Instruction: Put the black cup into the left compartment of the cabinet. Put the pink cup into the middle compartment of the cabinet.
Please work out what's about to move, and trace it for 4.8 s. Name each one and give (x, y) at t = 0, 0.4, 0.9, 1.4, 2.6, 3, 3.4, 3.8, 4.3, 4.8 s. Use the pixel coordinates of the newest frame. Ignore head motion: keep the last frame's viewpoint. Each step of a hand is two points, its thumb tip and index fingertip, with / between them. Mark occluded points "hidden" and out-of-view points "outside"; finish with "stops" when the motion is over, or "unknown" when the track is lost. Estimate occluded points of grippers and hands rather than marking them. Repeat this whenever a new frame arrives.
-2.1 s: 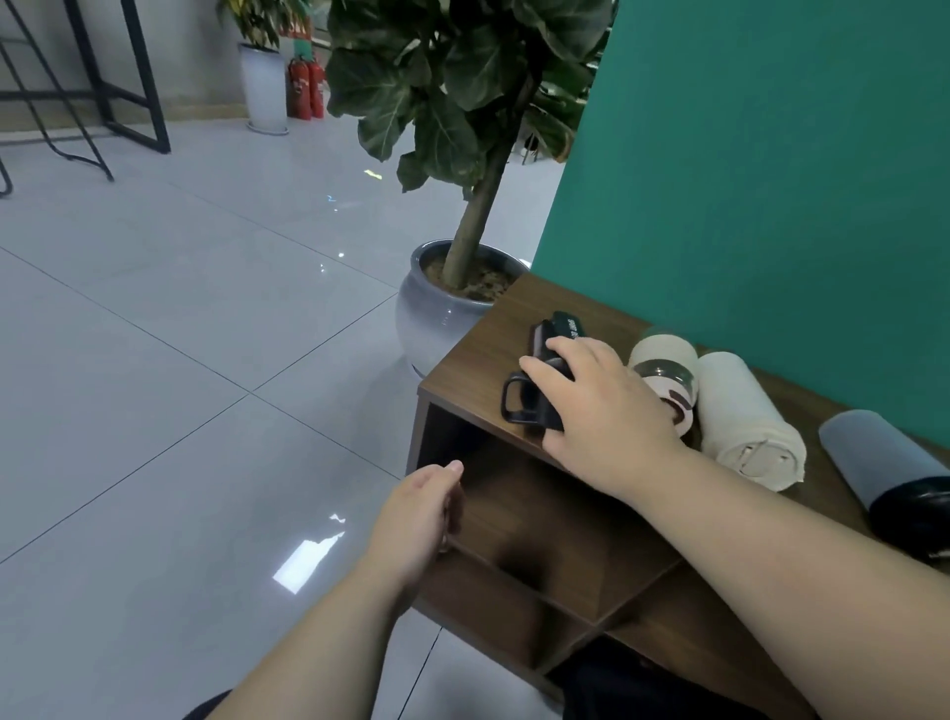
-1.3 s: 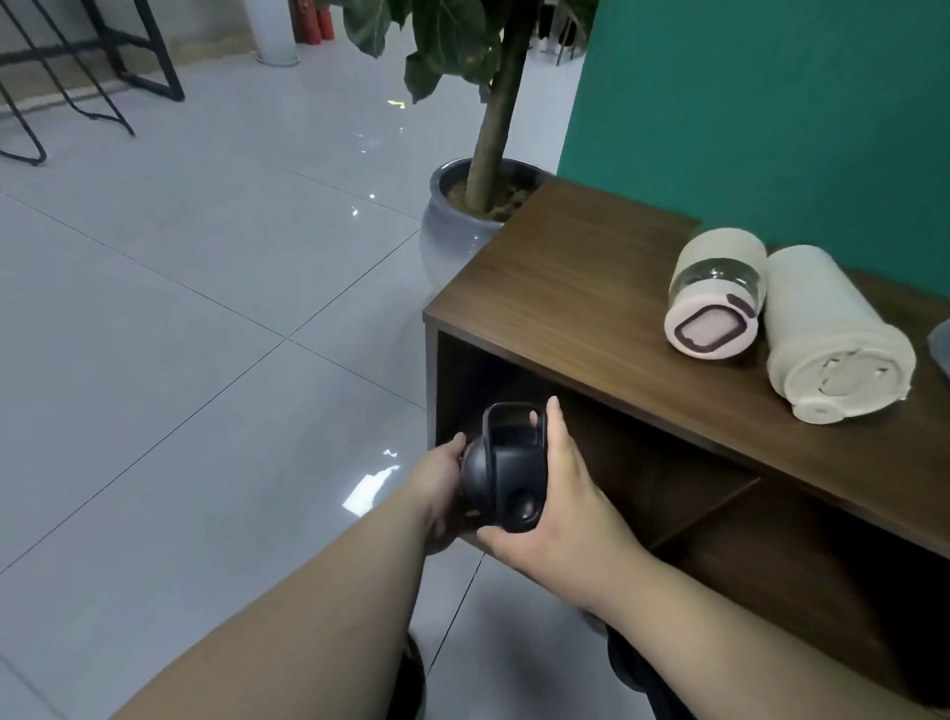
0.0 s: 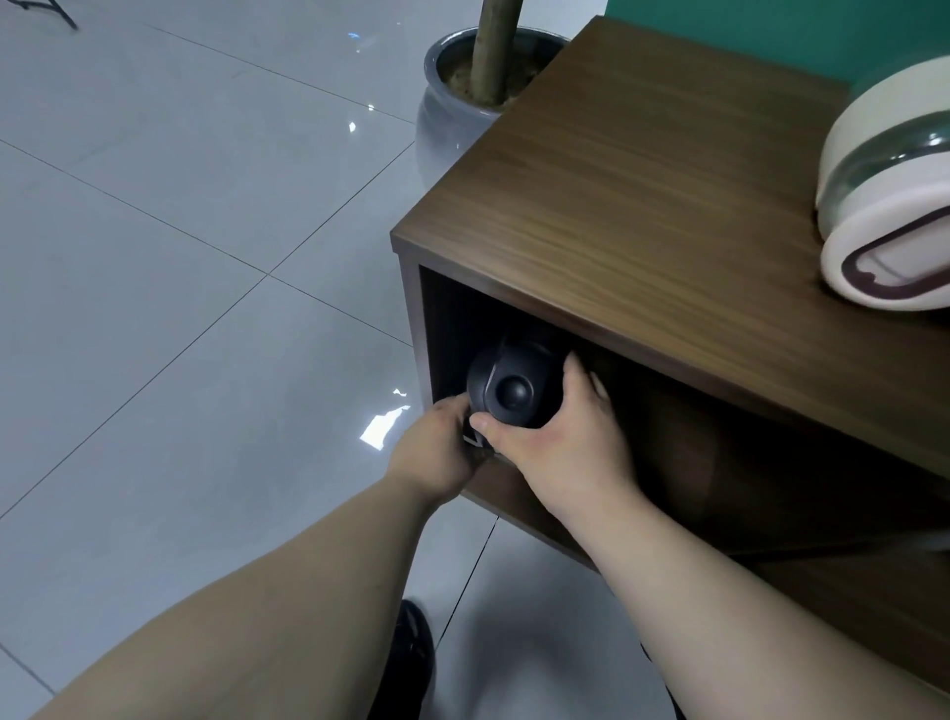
pink-lidded glass cup: (894, 193) (894, 193) (894, 193) (894, 193) (894, 193) (881, 137) (828, 414) (690, 532) (624, 467) (649, 447)
left hand: (482, 446)/(489, 438) (481, 443)/(491, 419) (482, 443)/(485, 409) (483, 437)/(485, 408) (631, 469)/(635, 442) (611, 437)/(625, 430) (681, 573)/(575, 319) (641, 624)/(632, 484) (622, 543)/(609, 476) (618, 502)/(606, 423)
right hand: (470, 422)/(555, 345) (481, 424)/(567, 350) (485, 416)/(569, 351) (483, 423)/(571, 357) (838, 242)/outside (843, 223)/outside unknown

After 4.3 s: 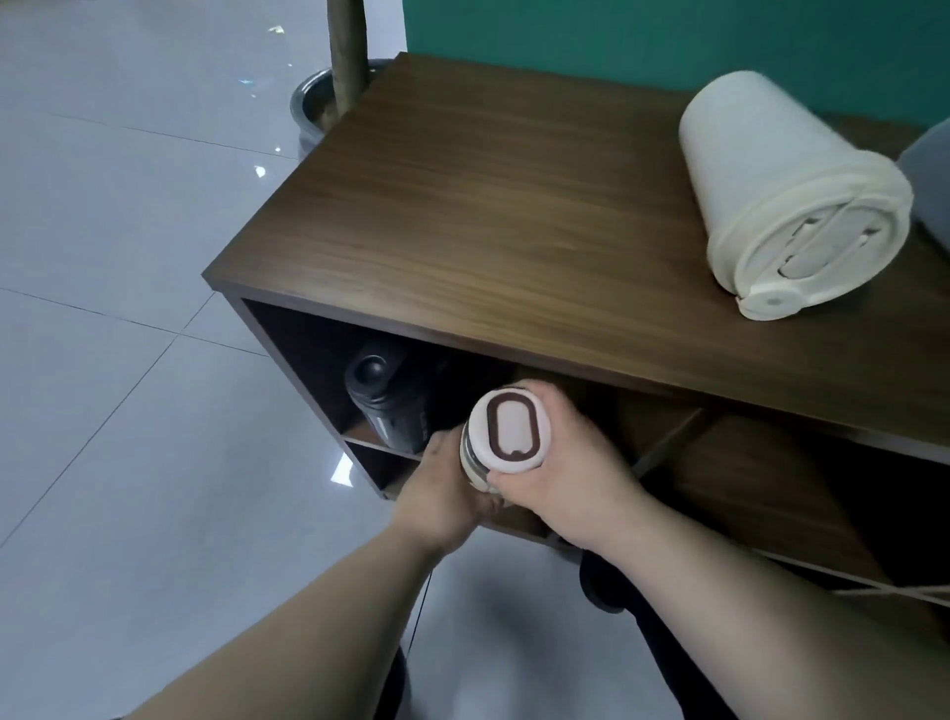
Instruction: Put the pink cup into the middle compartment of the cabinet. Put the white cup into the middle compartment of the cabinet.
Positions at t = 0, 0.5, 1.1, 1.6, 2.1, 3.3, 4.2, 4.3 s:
pink-lidded glass cup: (503, 438) (526, 416) (532, 418) (533, 418) (539, 425) stops
white tumbler: (790, 193) (790, 193) (790, 193) (790, 193) (790, 193) outside (762, 497) (747, 490)
left hand: (517, 506)/(501, 451) (515, 471)/(494, 404) (523, 483)/(490, 397) (524, 485)/(491, 396) (521, 503)/(469, 448) (705, 578)/(653, 478) (720, 580)/(712, 515) (718, 559)/(700, 509)
right hand: (487, 480)/(501, 396) (502, 436)/(511, 411) (512, 429)/(530, 404) (515, 441)/(533, 404) (605, 510)/(621, 440) outside (795, 589)/(838, 460) (763, 564)/(818, 450)

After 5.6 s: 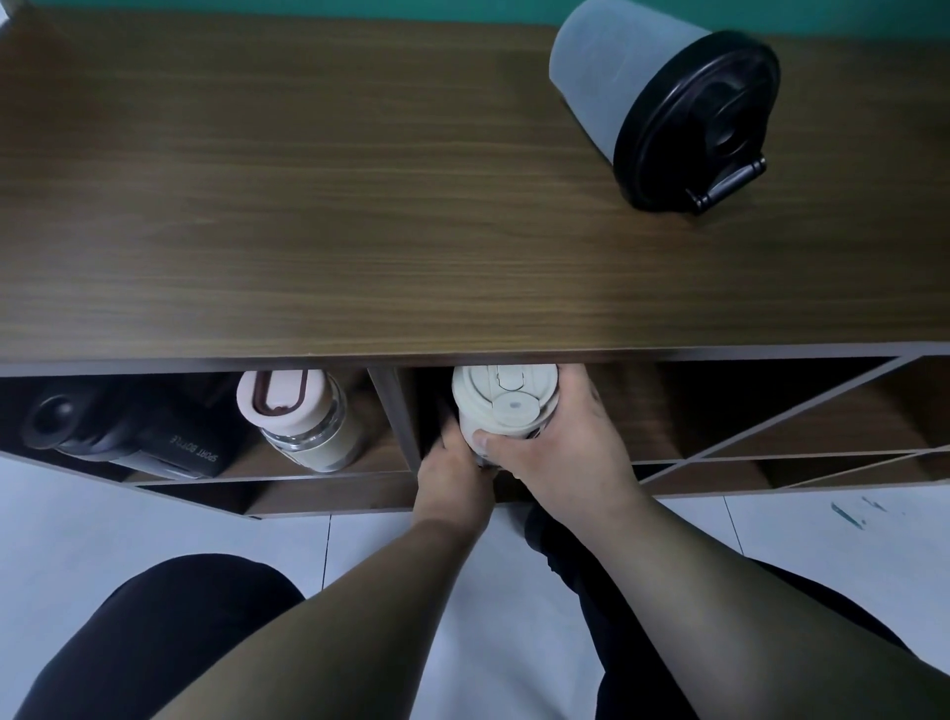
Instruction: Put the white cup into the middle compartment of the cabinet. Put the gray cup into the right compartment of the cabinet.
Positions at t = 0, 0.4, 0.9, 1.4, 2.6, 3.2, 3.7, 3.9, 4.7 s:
gray shaker cup with black lid: (665, 101) (665, 101) (665, 101) (652, 90) (614, 494) (641, 419) stops
left hand: (488, 448)/(466, 416) (499, 459)/(467, 421) (499, 532)/(476, 467) (521, 535)/(510, 500) (590, 593)/(570, 479) (664, 476)/(611, 425) (624, 453)/(603, 401) (612, 453)/(590, 393) (612, 442)/(590, 397)
right hand: (476, 441)/(527, 358) (482, 441)/(531, 359) (617, 434)/(603, 389) (624, 94)/(834, 28) (636, 586)/(629, 421) (638, 468)/(668, 363) (634, 453)/(649, 361) stops

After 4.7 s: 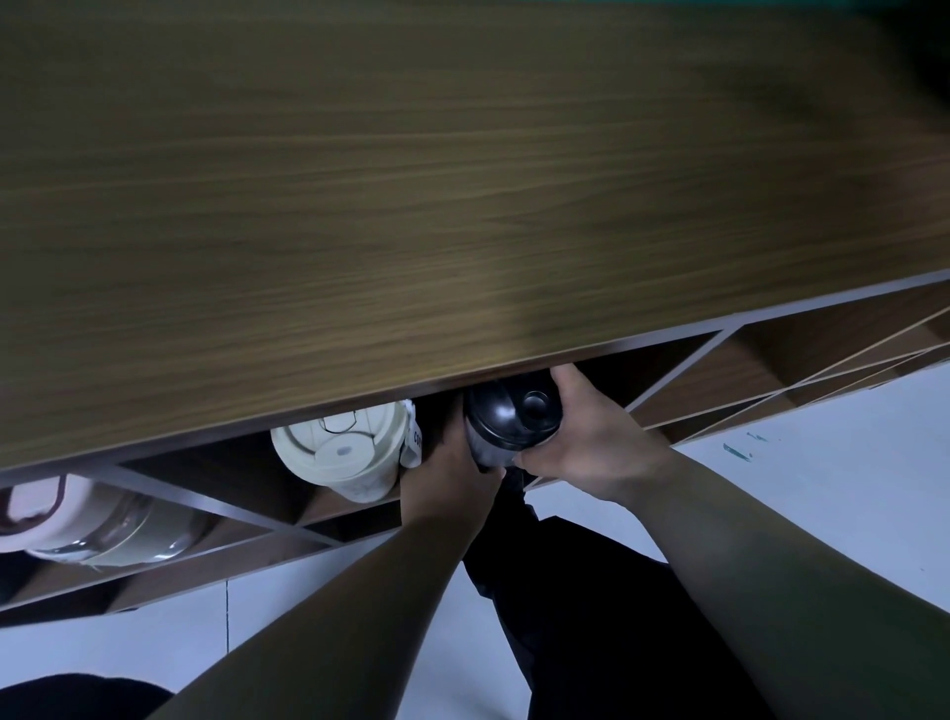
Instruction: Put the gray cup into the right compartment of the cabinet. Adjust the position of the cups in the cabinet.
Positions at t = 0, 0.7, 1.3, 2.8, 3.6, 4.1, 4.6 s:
pink-lidded glass cup: (89, 521) (89, 521) (89, 521) (89, 521) (89, 521) (89, 521) (62, 497)
white tumbler: (344, 448) (344, 448) (344, 448) (348, 426) (357, 429) (372, 440) (372, 440)
gray shaker cup with black lid: (511, 417) (509, 418) (507, 412) (534, 404) stops
left hand: (498, 447)/(469, 402) (515, 481)/(466, 410) (522, 453)/(491, 403) (356, 490)/(316, 398) (358, 504)/(325, 438) (70, 668)/(81, 641) (90, 594)/(57, 457)
right hand: (514, 463)/(511, 367) (538, 475)/(544, 348) (507, 459)/(521, 357) (297, 501)/(335, 401) (316, 526)/(358, 404) outside/(75, 692) outside/(98, 462)

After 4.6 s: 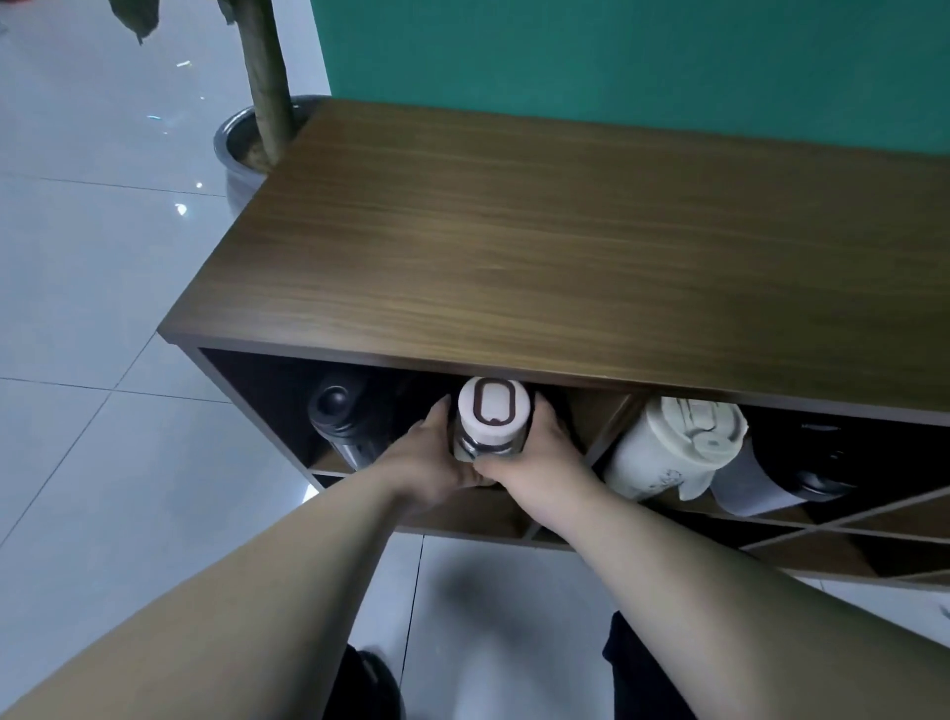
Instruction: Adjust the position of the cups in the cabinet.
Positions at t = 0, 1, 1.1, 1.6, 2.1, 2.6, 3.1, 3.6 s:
black bottle: (349, 419) (349, 419) (349, 419) (349, 419) (349, 419) (375, 410) stops
left hand: (503, 482)/(459, 393) (492, 475)/(477, 416) (492, 478)/(479, 418) (438, 533)/(436, 503) (350, 509)/(330, 448) (372, 462)/(349, 421) (370, 454)/(342, 423) (371, 456)/(340, 420)
right hand: (470, 469)/(504, 403) (470, 455)/(489, 414) (470, 454)/(489, 414) (465, 520)/(490, 467) (334, 484)/(406, 394) (318, 440)/(362, 391) (333, 451)/(362, 406) (335, 451)/(361, 407)

